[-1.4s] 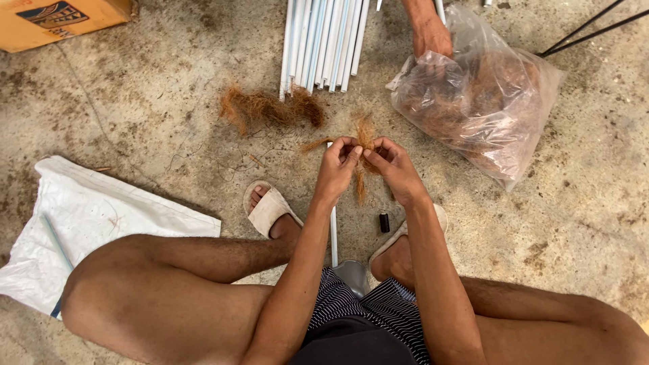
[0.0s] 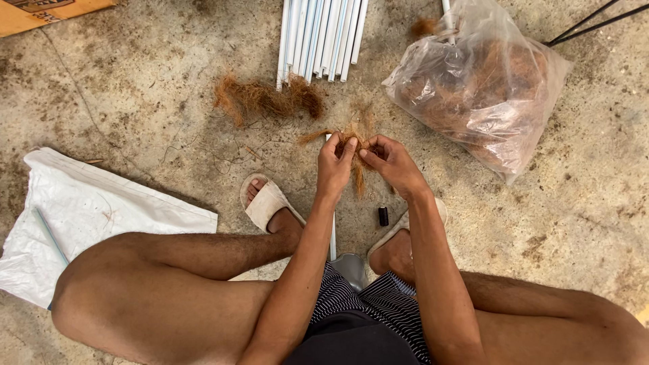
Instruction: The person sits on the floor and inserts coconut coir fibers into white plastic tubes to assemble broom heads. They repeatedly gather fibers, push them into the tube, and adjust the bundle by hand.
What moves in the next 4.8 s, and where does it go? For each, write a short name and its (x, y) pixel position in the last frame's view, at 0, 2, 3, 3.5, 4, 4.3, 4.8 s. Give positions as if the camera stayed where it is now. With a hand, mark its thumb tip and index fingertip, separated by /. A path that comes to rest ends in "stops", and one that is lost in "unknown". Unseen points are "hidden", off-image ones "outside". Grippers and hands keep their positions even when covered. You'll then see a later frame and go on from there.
coconut coir bundle: (354, 142) hidden (347, 134) (328, 125) (112, 201) outside outside
left hand: (355, 141)/(349, 137) (339, 128)/(339, 129) (348, 134)/(356, 145) (304, 123)/(326, 124) (99, 192)/(109, 178) outside outside

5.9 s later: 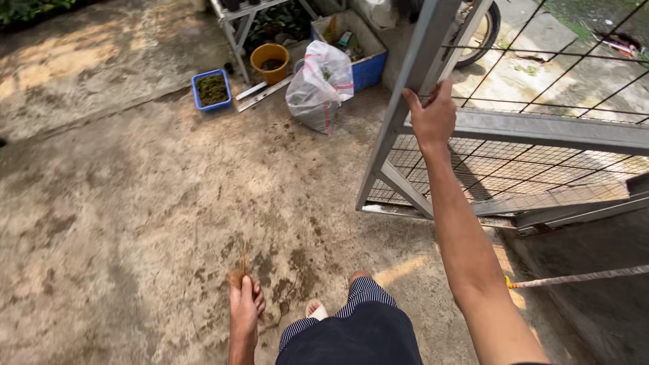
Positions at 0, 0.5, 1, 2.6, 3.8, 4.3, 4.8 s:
coconut coir bundle: (239, 278) (243, 173) (276, 77) outside hidden outside outside
metal mesh gate: (522, 132) (564, 86) (600, 15) outside outside stops
left hand: (246, 278)/(251, 283) (250, 172)/(255, 175) (279, 79)/(282, 84) outside unknown
right hand: (404, 88)/(431, 91) outside outside outside outside outside outside

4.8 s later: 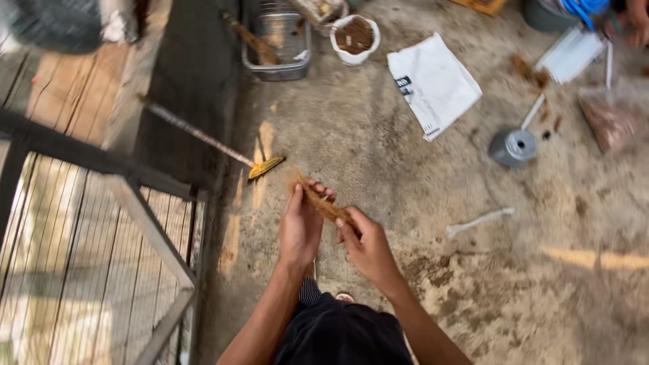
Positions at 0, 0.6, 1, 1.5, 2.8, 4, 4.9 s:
coconut coir bundle: (320, 204) (420, 116) (540, 66) outside outside (592, 48) hidden
left hand: (296, 184)/(311, 184) (430, 116)/(433, 118) (529, 68)/(537, 78) outside outside/(648, 25) (593, 50)/(588, 53) (607, 24)/(607, 30)
right hand: (337, 221)/(332, 221) (420, 149)/(423, 153) (566, 63)/(556, 69) outside outside (612, 38)/(599, 42) (628, 18)/(616, 18)

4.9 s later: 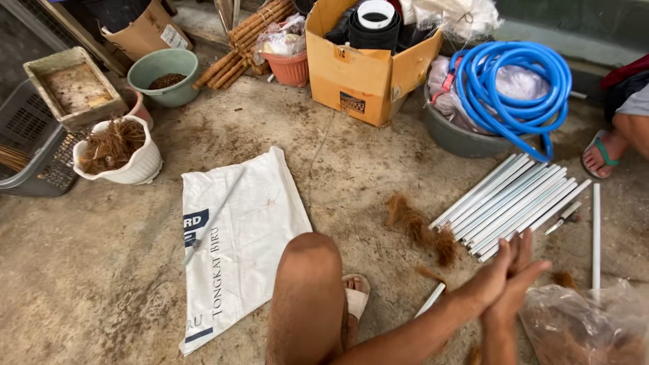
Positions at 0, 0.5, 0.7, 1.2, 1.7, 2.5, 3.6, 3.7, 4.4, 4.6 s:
coconut coir bundle: hidden hidden hidden hidden (514, 278) (475, 288) (458, 293) (472, 288) (499, 283) (532, 322)
curved coir strand: (429, 274) (429, 274) (429, 274) (429, 274) (446, 294) (454, 294) (445, 290) (447, 290) (464, 292) (477, 299)
white plastic tube: (430, 301) (430, 301) (430, 301) (430, 301) (430, 301) (430, 301) (412, 342) (423, 337) (453, 348) outside
left hand: (500, 241)/(524, 243) (491, 233)/(508, 244) (499, 270)/(515, 276) (457, 239)/(470, 248) (440, 286)/(432, 279) (445, 301)/(442, 278) (445, 299)/(443, 293) (456, 293)/(452, 292) (461, 298)/(466, 299) (461, 296)/(463, 299)
right hand: (551, 256)/(535, 225) (528, 232)/(528, 209) (495, 205)/(488, 196) (471, 243)/(465, 254) (524, 294)/(511, 307) (472, 300)/(478, 298) (453, 302)/(451, 297) (465, 296)/(461, 293) (489, 292)/(481, 290) (516, 328)/(509, 326)

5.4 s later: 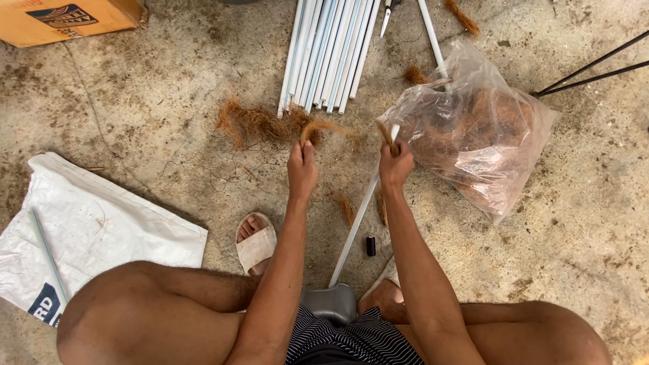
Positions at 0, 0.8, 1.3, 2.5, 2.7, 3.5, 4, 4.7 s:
coconut coir bundle: (388, 139) (325, 115) (374, 102) (358, 107) (353, 109) (397, 100) (318, 141) (318, 139)
curved coir strand: (322, 126) (315, 76) (319, 83) (339, 146) (339, 144) (338, 137) (356, 153) (343, 159)
white plastic tube: (363, 208) (323, 181) (318, 180) (338, 185) (327, 200) (332, 195) hidden hidden
left hand: (307, 143)/(314, 145) (307, 120)/(317, 114) (312, 128)/(320, 118) (292, 158)/(269, 129) (340, 132)/(345, 102) (345, 139)/(351, 124) (364, 153)/(363, 148) (346, 161)/(337, 157)
right hand: (385, 143)/(388, 147) (324, 125)/(330, 122) (365, 112)/(361, 100) (342, 127)/(339, 119) (341, 135)/(333, 125) (395, 130)/(388, 130) (354, 138)/(346, 141) (351, 136)/(339, 135)

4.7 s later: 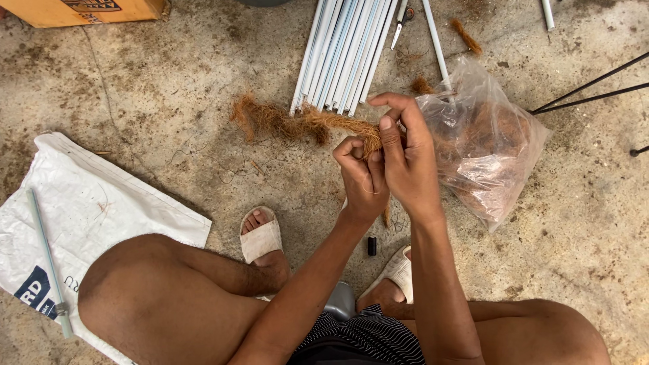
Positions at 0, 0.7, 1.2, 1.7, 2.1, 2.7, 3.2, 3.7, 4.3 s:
coconut coir bundle: (350, 126) (344, 132) (356, 133) (359, 134) (361, 135) (331, 124) (326, 126) (338, 128) (339, 129)
white plastic tube: hidden hidden (358, 193) (354, 205) (351, 211) (344, 185) (343, 180) hidden hidden
left hand: (372, 150)/(363, 146) (382, 150)/(367, 146) (332, 171)/(303, 152) (397, 115)/(403, 112) (389, 128)/(389, 133) (353, 121)/(356, 128) (297, 123)/(335, 115) (320, 131)/(342, 117) (310, 125)/(346, 120)
right hand: (384, 123)/(373, 121) (365, 134)/(362, 133) (365, 130)/(364, 134) (365, 134)/(374, 112) (358, 148)/(380, 123) (381, 150)/(376, 146) (384, 131)/(388, 96) (352, 140)/(356, 131) (344, 147)/(359, 139)

